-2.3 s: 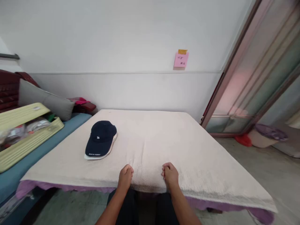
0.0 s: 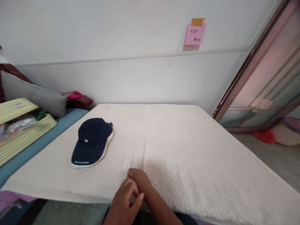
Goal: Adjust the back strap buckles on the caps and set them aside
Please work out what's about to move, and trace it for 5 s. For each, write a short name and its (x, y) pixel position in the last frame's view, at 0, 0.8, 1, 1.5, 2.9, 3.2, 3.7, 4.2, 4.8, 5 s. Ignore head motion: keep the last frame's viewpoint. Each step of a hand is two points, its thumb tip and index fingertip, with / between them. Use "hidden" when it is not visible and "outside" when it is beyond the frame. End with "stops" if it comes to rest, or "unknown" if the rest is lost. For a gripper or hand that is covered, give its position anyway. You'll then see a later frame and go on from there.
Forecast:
navy baseball cap: (92, 141) (92, 139) (92, 137) (113, 135) (144, 181) (134, 188) (142, 192) (143, 196) stops
left hand: (138, 190)/(136, 196) (82, 162)/(82, 162) (82, 154)/(81, 154) (109, 155)/(107, 153) (134, 166)/(134, 161) (130, 157)/(130, 161) (140, 167)/(143, 164) (140, 161)/(141, 160) (146, 164)/(150, 165) (147, 164)/(150, 166)

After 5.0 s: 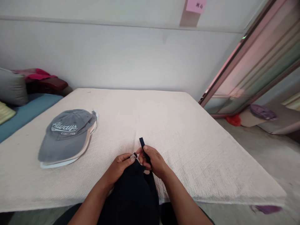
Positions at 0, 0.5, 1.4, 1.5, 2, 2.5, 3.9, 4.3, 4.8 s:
left hand: (137, 158)/(140, 159) (130, 154)/(133, 151) (131, 158)/(135, 154) (130, 157)/(133, 154) (129, 160)/(133, 156) (129, 161)/(132, 157) (136, 164)/(138, 166) (136, 164)/(138, 167) (137, 165)/(138, 171)
right hand: (145, 146)/(139, 153) (148, 144)/(141, 149) (143, 153)/(145, 158) (143, 155)/(145, 159) (142, 155)/(145, 161) (143, 160)/(145, 163) (143, 162)/(145, 164) (144, 161)/(143, 163) (143, 164)/(143, 167)

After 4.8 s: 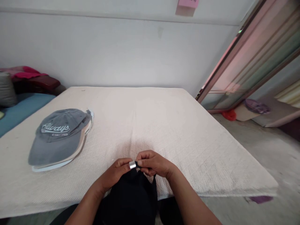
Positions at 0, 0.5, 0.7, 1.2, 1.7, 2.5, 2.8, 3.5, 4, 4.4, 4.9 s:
navy baseball cap: (132, 196) (132, 197) (132, 197) (132, 195) (132, 193) (134, 191) (136, 191) (135, 194) stops
left hand: (133, 164)/(134, 170) (134, 164)/(135, 171) (135, 165)/(139, 170) (134, 167)/(139, 165) (135, 164)/(129, 163) (129, 157)/(128, 165) (129, 157)/(129, 165) (130, 159)/(131, 167) (132, 163)/(132, 168) (131, 163)/(128, 166) (132, 161)/(129, 167)
right hand: (138, 163)/(139, 166) (138, 166)/(136, 164) (137, 160)/(131, 161) (140, 163)/(134, 158) (139, 162)/(137, 160) (142, 158)/(145, 162) (140, 159)/(143, 161) (136, 161)/(135, 158) (139, 160)/(137, 158) (138, 159)/(139, 161) (137, 165)/(139, 164)

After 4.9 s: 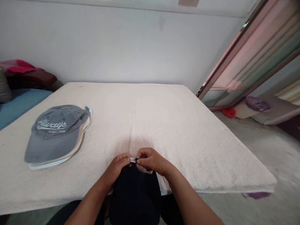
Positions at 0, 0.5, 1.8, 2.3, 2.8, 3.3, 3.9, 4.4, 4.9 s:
navy baseball cap: (135, 193) (136, 193) (138, 194) (140, 193) (140, 193) (144, 195) (141, 166) (135, 150) (142, 141)
left hand: (131, 159)/(129, 165) (132, 163)/(133, 163) (136, 159)/(139, 166) (136, 160)/(138, 166) (135, 160)/(136, 165) (127, 149)/(134, 156) (114, 137)/(121, 131) unknown
right hand: (137, 163)/(139, 162) (136, 157)/(138, 159) (137, 168)/(135, 161) (143, 162)/(139, 158) (143, 161)/(139, 157) (158, 150)/(155, 148) (163, 141)/(156, 143) (162, 158)/(159, 154) (169, 150)/(160, 141)

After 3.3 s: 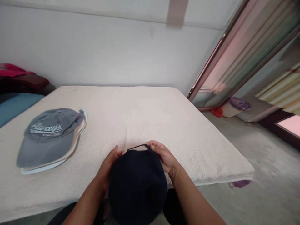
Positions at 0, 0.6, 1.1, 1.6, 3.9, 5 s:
navy baseball cap: (138, 186) (132, 162) (126, 148) (133, 141) (182, 110) (182, 110)
grey "Always" baseball cap: (49, 136) (49, 136) (49, 136) (49, 136) (49, 136) (111, 135)
left hand: (122, 148)/(129, 154) (110, 138)/(116, 131) unknown
right hand: (151, 147)/(148, 145) (156, 139)/(149, 141) (154, 154)/(152, 151) (160, 146)/(153, 139) (146, 134)/(149, 132) (130, 129)/(123, 131)

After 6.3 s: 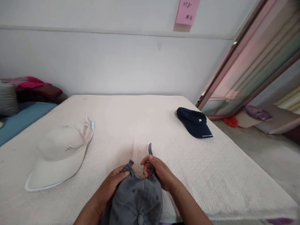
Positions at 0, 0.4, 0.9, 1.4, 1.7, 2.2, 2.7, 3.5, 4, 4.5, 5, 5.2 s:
grey "Always" baseball cap: (137, 200) (137, 205) (138, 211) (136, 207) (137, 209) (137, 210) (137, 210) (138, 212) (138, 214) (138, 216) stops
left hand: (130, 171)/(135, 168) (131, 171)/(134, 174) (137, 173)/(138, 175) (131, 169)/(131, 173) (131, 170)/(132, 173) (130, 169)/(131, 171) (131, 171)/(131, 173) (132, 173)/(133, 176) (134, 173)/(134, 175) (137, 175)/(139, 177) (136, 179)/(137, 176) (136, 179)/(137, 178)
right hand: (149, 155)/(142, 164) (145, 157)/(143, 161) (136, 168)/(139, 172) (144, 159)/(140, 164) (138, 165)/(139, 172) (138, 171)/(139, 177) (138, 173)/(138, 176) (137, 172)/(138, 178) (137, 175)/(139, 180) (137, 172)/(133, 172) (141, 171)/(141, 169) (145, 167)/(145, 166)

